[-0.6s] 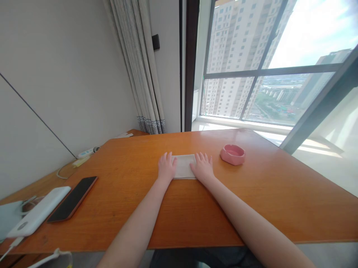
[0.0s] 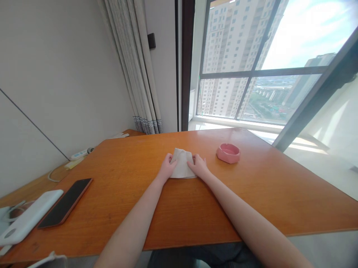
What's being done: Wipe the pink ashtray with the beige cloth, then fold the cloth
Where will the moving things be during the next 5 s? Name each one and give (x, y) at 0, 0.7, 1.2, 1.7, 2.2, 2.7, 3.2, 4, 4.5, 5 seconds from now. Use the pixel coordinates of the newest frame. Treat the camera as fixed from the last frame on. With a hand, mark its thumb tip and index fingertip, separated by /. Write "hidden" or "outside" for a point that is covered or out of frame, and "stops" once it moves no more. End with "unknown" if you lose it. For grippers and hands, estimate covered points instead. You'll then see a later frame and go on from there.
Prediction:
folded beige cloth: (182, 164) (243, 166) (254, 178) (254, 178) (254, 178) (254, 178) (254, 178) (254, 178) (254, 178) (250, 178)
pink ashtray: (228, 153) (228, 153) (228, 153) (228, 153) (228, 153) (228, 153) (191, 155) (136, 158) (113, 163) (113, 163)
left hand: (177, 160)/(174, 160) (178, 162)/(179, 160) (178, 162)/(179, 161) (175, 159)/(181, 158) (179, 161)/(184, 159) (179, 161)/(182, 161) (179, 161)/(182, 161) (142, 168)/(137, 165) (120, 170)/(114, 170) (119, 172)/(115, 169)
right hand: (188, 161)/(190, 157) (245, 165)/(244, 160) (225, 178)/(227, 177) (166, 161)/(163, 164) (170, 160)/(167, 164) (192, 151)/(191, 146) unknown

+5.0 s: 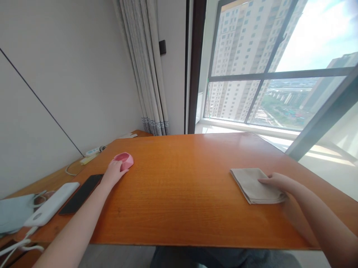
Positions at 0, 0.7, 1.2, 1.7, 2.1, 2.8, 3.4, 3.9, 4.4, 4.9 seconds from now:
folded beige cloth: (256, 185) (170, 177) (114, 188) stops
left hand: (128, 170)/(124, 167) (163, 175)/(165, 168) (102, 186)/(101, 174) (165, 169)/(166, 163) (185, 168)/(188, 167) (185, 172)/(190, 169) (185, 172)/(190, 169) (185, 172)/(190, 169) (138, 158)/(137, 155) (132, 161)/(128, 160)
right hand: (260, 177)/(266, 179) (176, 167)/(174, 166) (169, 177)/(167, 176) (182, 164)/(181, 160) (184, 168)/(180, 161) (184, 169)/(180, 164) (184, 169)/(180, 164) (184, 169)/(180, 164) (182, 170)/(177, 167) (182, 171)/(178, 169)

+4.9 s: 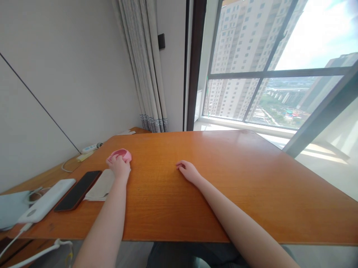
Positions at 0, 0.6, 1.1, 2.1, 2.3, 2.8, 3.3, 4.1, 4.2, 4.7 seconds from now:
folded beige cloth: (102, 185) (102, 185) (102, 185) (128, 176) (161, 162) (197, 149) (184, 159) (181, 159) (181, 158) (184, 158)
pink ashtray: (120, 158) (180, 158) (179, 160) (180, 161) (180, 161) (180, 161) (179, 159) (176, 155) stops
left hand: (129, 157)/(126, 157) (184, 168)/(181, 166) (167, 160)/(166, 153) (128, 165)/(130, 163) (151, 151)/(155, 149) (173, 150)/(173, 151) (175, 157)/(174, 152) (172, 154)/(171, 154) (171, 154)/(171, 154) (175, 156)/(166, 148)
right hand: (181, 168)/(176, 166) (188, 155)/(188, 151) (188, 157)/(187, 153) (181, 160)/(186, 146) (184, 153)/(180, 146) (202, 147)/(198, 145) (182, 170)/(179, 166) (175, 167)/(175, 166) (177, 167)/(176, 165) (180, 164)/(180, 168)

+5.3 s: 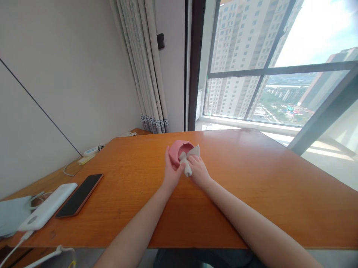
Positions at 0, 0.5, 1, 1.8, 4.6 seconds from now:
folded beige cloth: (190, 159) (185, 163) (184, 164) (184, 165) (194, 156)
left hand: (181, 160)/(167, 147) (176, 159)/(168, 145) (174, 162)/(171, 146) (179, 159)/(168, 150) (178, 158)/(175, 152)
right hand: (184, 165)/(184, 167) (183, 168)/(183, 170) (182, 166)/(183, 169) (182, 168)/(176, 167) (189, 156)/(187, 154)

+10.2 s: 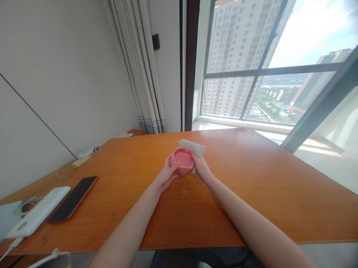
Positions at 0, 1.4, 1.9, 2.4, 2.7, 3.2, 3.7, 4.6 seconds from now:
folded beige cloth: (194, 151) (192, 154) (191, 149) (191, 158) (188, 162) (190, 158) (192, 158) (197, 161)
pink ashtray: (182, 160) (177, 159) (178, 161) (179, 163) (175, 158) (177, 160) (179, 161) (185, 161)
left hand: (178, 161)/(177, 154) (173, 157)/(169, 155) (170, 156)/(175, 153) (169, 155)/(175, 153) (169, 156)/(169, 153) (167, 155)/(173, 154) (170, 155)/(176, 155) (175, 158)/(182, 160)
right hand: (191, 153)/(188, 150) (185, 158)/(183, 155) (187, 157)/(183, 152) (191, 154)/(184, 154) (187, 156)/(181, 155) (188, 155)/(183, 152) (190, 154)/(185, 152) (194, 152)/(188, 153)

